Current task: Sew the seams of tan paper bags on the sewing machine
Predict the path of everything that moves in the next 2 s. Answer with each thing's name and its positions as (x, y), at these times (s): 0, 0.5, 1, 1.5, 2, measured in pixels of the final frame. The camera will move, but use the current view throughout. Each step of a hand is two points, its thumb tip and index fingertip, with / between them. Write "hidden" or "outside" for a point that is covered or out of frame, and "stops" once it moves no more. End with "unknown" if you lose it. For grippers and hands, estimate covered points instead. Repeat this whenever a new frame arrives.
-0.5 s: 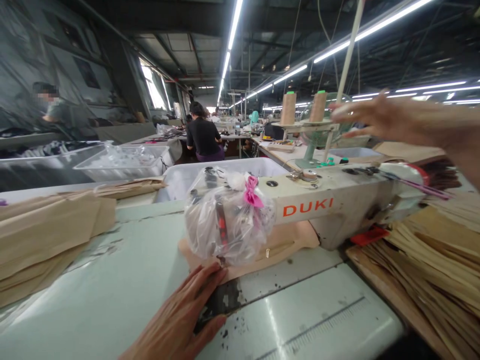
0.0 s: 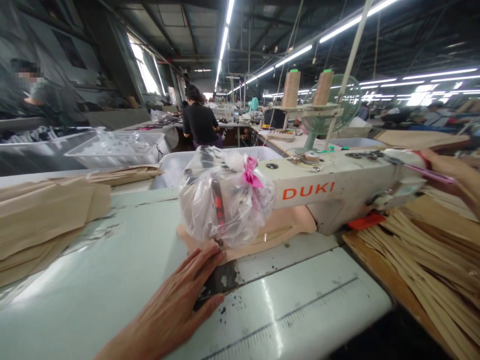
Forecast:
tan bag panel with zipper strip: (259, 240) (257, 238) (255, 236) (263, 234) (266, 233)

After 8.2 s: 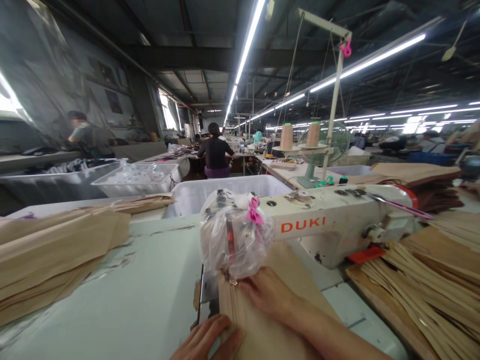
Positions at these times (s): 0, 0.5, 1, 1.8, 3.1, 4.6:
tan bag panel with zipper strip: (269, 312) (271, 323) (270, 304) (263, 279) (252, 325) (282, 305)
right hand: (239, 285)/(233, 281) (232, 265)/(229, 258) (241, 308)/(230, 299) unknown

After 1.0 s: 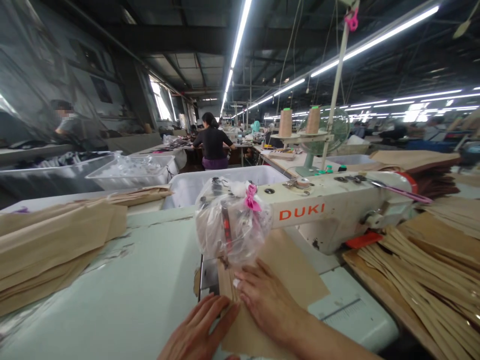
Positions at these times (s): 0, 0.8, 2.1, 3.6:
tan bag panel with zipper strip: (269, 290) (262, 267) (251, 310) (281, 291)
left hand: (233, 357)/(238, 312) (227, 307)/(233, 270) (220, 302)/(229, 273) (223, 312)/(231, 271)

